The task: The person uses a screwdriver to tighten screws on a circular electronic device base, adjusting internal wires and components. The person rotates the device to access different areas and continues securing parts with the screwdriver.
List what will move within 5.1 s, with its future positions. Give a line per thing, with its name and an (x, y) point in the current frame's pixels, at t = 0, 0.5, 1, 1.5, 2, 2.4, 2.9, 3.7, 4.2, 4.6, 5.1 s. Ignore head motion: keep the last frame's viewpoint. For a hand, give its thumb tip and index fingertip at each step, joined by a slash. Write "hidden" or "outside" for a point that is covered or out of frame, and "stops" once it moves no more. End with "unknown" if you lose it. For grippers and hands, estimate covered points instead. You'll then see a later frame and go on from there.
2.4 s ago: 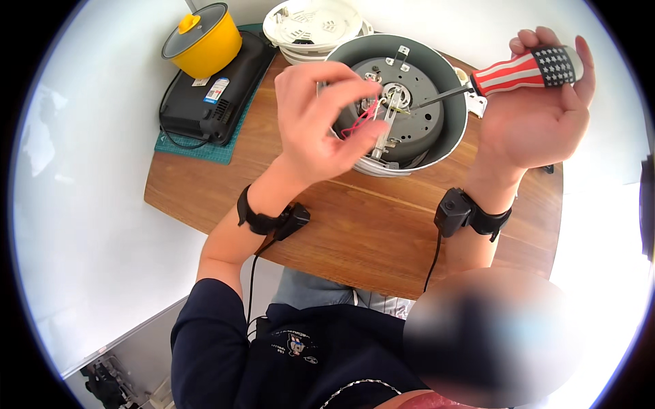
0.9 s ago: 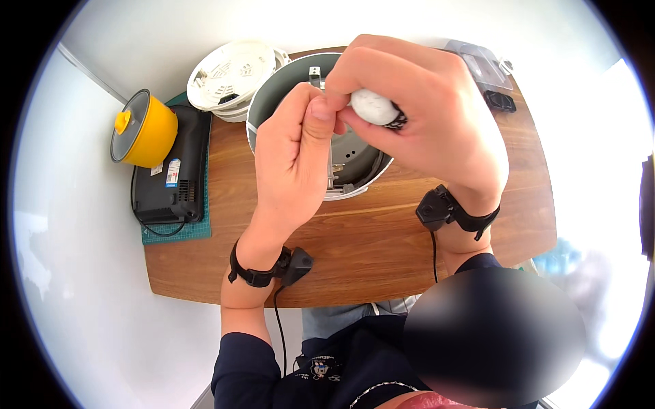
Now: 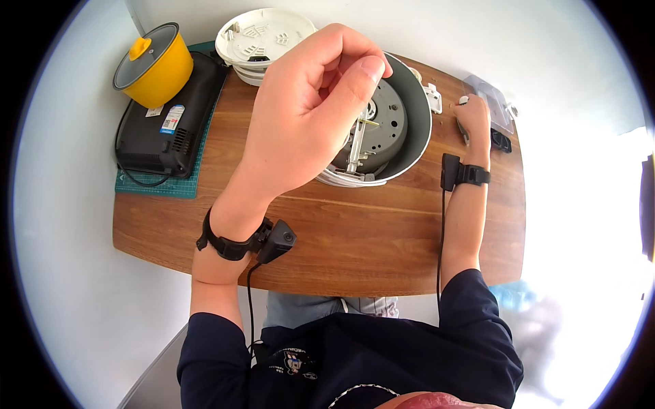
stars-and-stripes screwdriver: (464, 100) (451, 102) (469, 95) (511, 106) (513, 127) (495, 120) (424, 55) (384, 51) (365, 66) (376, 65) (383, 62)
left hand: (378, 67)/(384, 74) (372, 69)/(377, 78) (370, 94)/(368, 89) (347, 77)/(357, 63) (339, 96)/(336, 78) (318, 89)/(331, 71) (335, 98)/(339, 86) (339, 99)/(336, 89) stops
right hand: (458, 105)/(460, 102) (449, 109)/(449, 104) (459, 99)/(464, 94) (522, 60)/(527, 60) (580, 128)/(573, 130) (571, 130)/(566, 109) (478, 33)/(484, 2) (390, 27)/outside (368, 45)/outside (386, 39)/outside (397, 34)/outside

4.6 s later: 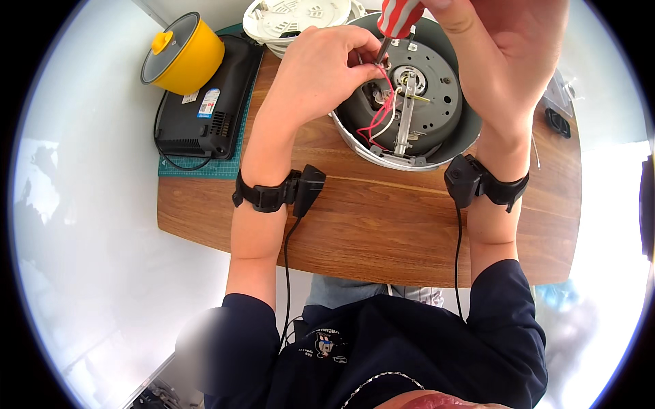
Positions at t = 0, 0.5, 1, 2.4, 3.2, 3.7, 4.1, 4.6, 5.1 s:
stars-and-stripes screwdriver: (399, 15) (410, 14) (415, 20) (411, 27) (426, 24) (427, 26) (423, 21) (433, 19) (421, 20)

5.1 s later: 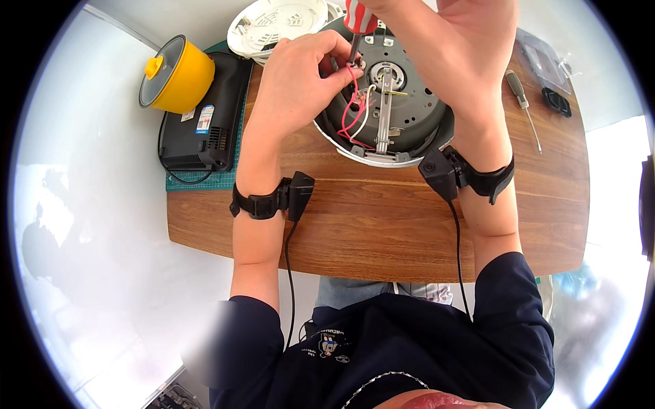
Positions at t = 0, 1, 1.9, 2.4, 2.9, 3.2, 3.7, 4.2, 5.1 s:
stars-and-stripes screwdriver: (360, 16) (378, 10) (387, 8) (384, 5) (376, 5) (391, 2) (503, 4) (409, 7) (418, 1)
red wire: (355, 97) (359, 94) (356, 94) (357, 99) (357, 98) (354, 94) (350, 86) (360, 81) (368, 78)
left hand: (359, 71)/(346, 65) (359, 71)/(344, 63) (349, 65)/(347, 57) (354, 73)/(347, 59) (352, 64)/(344, 54) (348, 58)/(341, 50) (343, 40)/(332, 27) (358, 36)/(338, 2) (354, 40)/(335, 5)

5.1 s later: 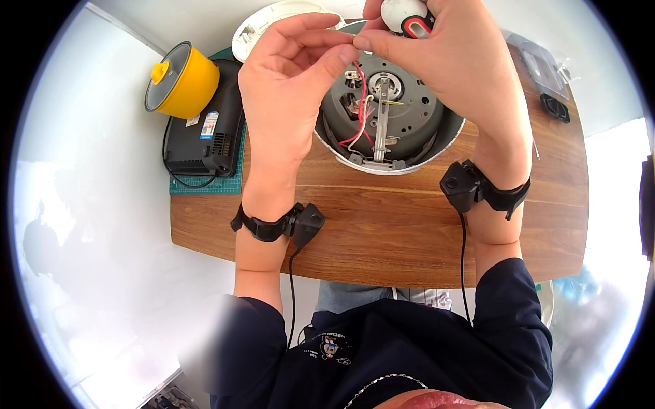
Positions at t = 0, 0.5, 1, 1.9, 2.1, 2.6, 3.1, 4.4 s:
stars-and-stripes screwdriver: (409, 17) (409, 19) (405, 23) (401, 26) (403, 25) (405, 29) (517, 17) (474, 35)
red wire: (363, 92) (366, 93) (363, 93) (368, 90) (369, 91) (367, 92) (357, 97) (343, 101)
left hand: (350, 55)/(332, 20) (352, 56)/(341, 27) (346, 54)/(334, 29) (356, 54)/(354, 36) (358, 63)/(360, 56) (358, 66)/(353, 59) (347, 60)/(343, 57) (335, 72)/(329, 72)
right hand: (369, 33)/(380, 15) (370, 40)/(377, 20) (366, 44)/(372, 19) (372, 44)/(376, 20) (375, 44)/(378, 19) (372, 47)/(375, 23) (476, 5)/outside (460, 41)/(469, 35)

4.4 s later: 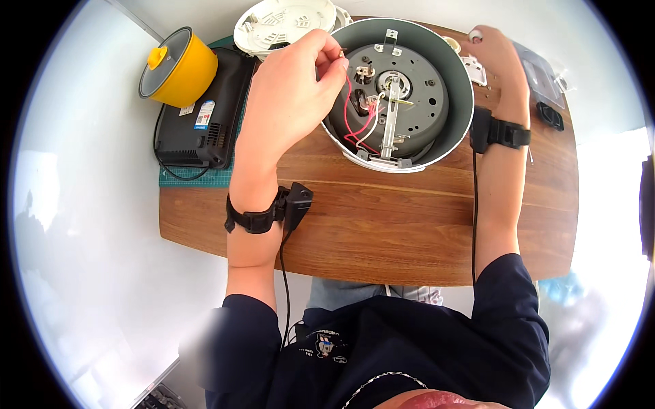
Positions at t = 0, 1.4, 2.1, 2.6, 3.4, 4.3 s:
stars-and-stripes screwdriver: (476, 38) (521, 52) (467, 66) (455, 60) (411, 66) (384, 56)
red wire: (348, 95) (352, 93) (350, 89) (348, 141) stops
left hand: (341, 65)/(335, 64) (364, 109)/(360, 76) (359, 105)/(363, 82) (355, 87)/(364, 83) (357, 93)/(368, 89) (355, 93)/(366, 92)
right hand: (462, 43)/(471, 38) (600, 51)/(576, 20) (561, 12)/outside (559, 2)/outside (421, 27)/outside unknown

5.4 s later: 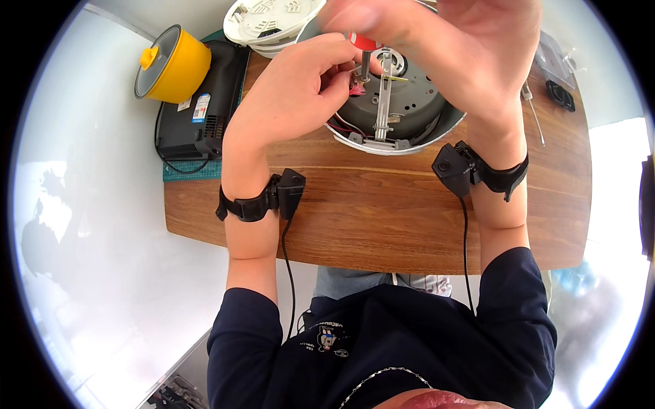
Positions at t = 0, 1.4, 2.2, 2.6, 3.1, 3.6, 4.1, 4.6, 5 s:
stars-and-stripes screwdriver: (364, 41) (374, 20) (360, 34) (371, 24) (370, 21) (371, 30) (376, 54) (374, 47) (376, 19)
left hand: (343, 72)/(365, 69) (346, 76)/(363, 72) (342, 77)/(359, 71) (338, 75)/(358, 70) (342, 75)/(362, 71) (341, 77)/(364, 69) (340, 76)/(357, 69) (334, 75)/(349, 72) (341, 75)/(356, 71)

